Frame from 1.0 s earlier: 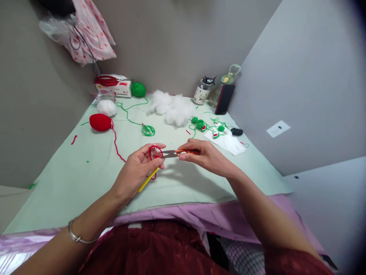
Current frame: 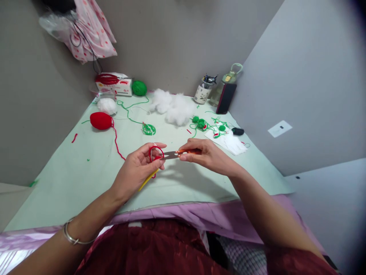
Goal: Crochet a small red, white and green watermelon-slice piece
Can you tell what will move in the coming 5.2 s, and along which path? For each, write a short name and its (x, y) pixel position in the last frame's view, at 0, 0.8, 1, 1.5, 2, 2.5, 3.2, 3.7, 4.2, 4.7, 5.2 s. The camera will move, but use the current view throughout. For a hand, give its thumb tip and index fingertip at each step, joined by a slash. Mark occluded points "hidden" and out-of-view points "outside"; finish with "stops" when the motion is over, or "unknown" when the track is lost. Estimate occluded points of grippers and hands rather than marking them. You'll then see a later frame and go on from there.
orange thread snips: (178, 154) (184, 138) (186, 146) stops
yellow-handled crochet hook: (148, 180) (147, 177) (148, 167) (182, 175) (184, 164) (188, 167) (209, 159) (202, 169) (201, 175) (195, 167) (196, 167)
small red and white crochet piece: (158, 157) (152, 154) (149, 146) (159, 154) (161, 156) (164, 163) (185, 157) (174, 164) (173, 165) (167, 165) (164, 164)
left hand: (168, 159)/(166, 147) (161, 154)/(160, 147) (156, 145)/(153, 144) (165, 151)/(165, 149) (166, 156)/(162, 142) (164, 157)/(166, 148) (116, 124)/(118, 123) (134, 141)/(155, 136) (170, 161)/(176, 157) (169, 163)/(168, 146) (169, 166)/(165, 146)
right hand: (178, 158)/(177, 157) (184, 142)/(184, 142) (179, 149)/(176, 134) (170, 162)/(159, 158) (164, 160)/(166, 159) (167, 164)/(174, 164) (188, 158)/(196, 158) (177, 163)/(184, 166) (177, 167)/(183, 169) (180, 162)/(175, 159) (174, 164)/(169, 162)

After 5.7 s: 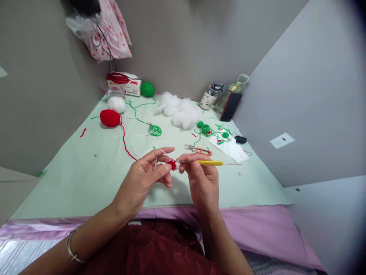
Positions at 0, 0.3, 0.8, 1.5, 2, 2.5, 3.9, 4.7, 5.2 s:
yellow-handled crochet hook: (208, 163) (212, 158) (213, 187) (218, 171) (217, 169) (210, 160) (215, 167) (216, 171) (218, 170)
right hand: (193, 161)/(188, 160) (201, 157)/(193, 162) (188, 175)/(177, 173) (196, 167)/(187, 166) (191, 165)/(184, 163) (196, 160)/(187, 162) (195, 166)/(186, 169) (192, 168)/(182, 167) (191, 166)/(184, 163)

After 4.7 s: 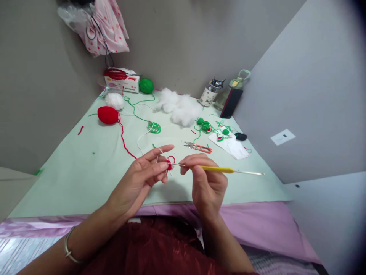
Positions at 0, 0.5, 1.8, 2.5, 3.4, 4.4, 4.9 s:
yellow-handled crochet hook: (216, 169) (218, 167) (206, 169) (210, 157) (209, 169) (212, 179) (206, 172)
right hand: (191, 165)/(181, 165) (191, 164)/(183, 161) (183, 165)/(175, 163) (194, 157)/(185, 159) (190, 164)/(180, 163) (188, 171)/(178, 167) (186, 166)/(178, 164)

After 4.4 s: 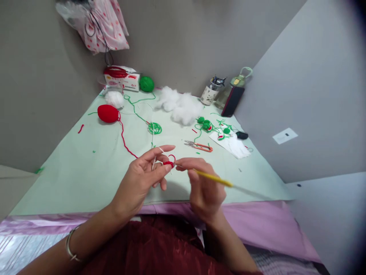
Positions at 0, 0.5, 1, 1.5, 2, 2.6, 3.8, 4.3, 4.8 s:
yellow-handled crochet hook: (213, 178) (207, 170) (206, 167) (215, 177) (209, 167) (208, 167) (213, 157) (207, 181) (197, 184)
right hand: (189, 169)/(178, 165) (186, 165)/(178, 162) (189, 161)/(182, 161) (191, 169)/(180, 164) (190, 161)/(180, 162) (188, 161)/(180, 160) (200, 158)/(190, 162) (186, 169)/(176, 165) (184, 168)/(175, 163)

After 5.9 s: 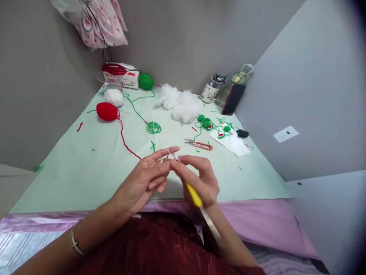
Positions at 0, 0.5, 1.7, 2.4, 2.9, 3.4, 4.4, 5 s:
yellow-handled crochet hook: (194, 195) (187, 192) (204, 199) (191, 188) (212, 159) (218, 157) (223, 162) (222, 163)
left hand: (177, 159)/(179, 148) (179, 159)/(180, 147) (178, 162)/(176, 147) (178, 159)/(178, 147) (177, 159)/(178, 148) (176, 158)/(177, 147) (177, 159)/(175, 158) (177, 160)/(174, 161)
right hand: (183, 170)/(173, 164) (181, 168)/(173, 162) (182, 176)/(172, 169) (180, 167)/(171, 161) (192, 156)/(185, 156) (201, 156)/(190, 158) (203, 158)/(192, 159) (202, 159)/(191, 160)

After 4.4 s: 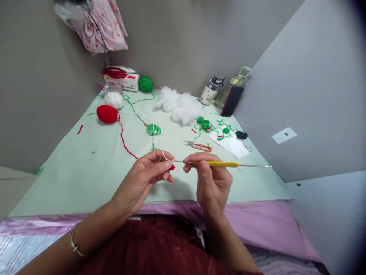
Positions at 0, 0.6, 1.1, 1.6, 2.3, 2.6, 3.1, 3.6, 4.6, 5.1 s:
yellow-handled crochet hook: (220, 163) (220, 165) (210, 171) (215, 165) (185, 203) (212, 167) (210, 166) (219, 163) (210, 156) (211, 185)
left hand: (176, 161)/(174, 161) (176, 162)/(173, 163) (179, 164)/(177, 149) (174, 163)/(172, 149) (176, 165)/(176, 148) (177, 164)/(177, 148) (180, 163)/(175, 144) (176, 162)/(178, 149) (175, 164)/(176, 153) (172, 162)/(171, 153)
right hand: (201, 160)/(190, 161) (201, 161)/(190, 162) (189, 164)/(181, 163) (195, 162)/(184, 163) (177, 175)/(168, 170) (193, 163)/(184, 164) (190, 163)/(182, 161) (197, 161)/(189, 160) (199, 155)/(190, 159) (187, 175)/(177, 171)

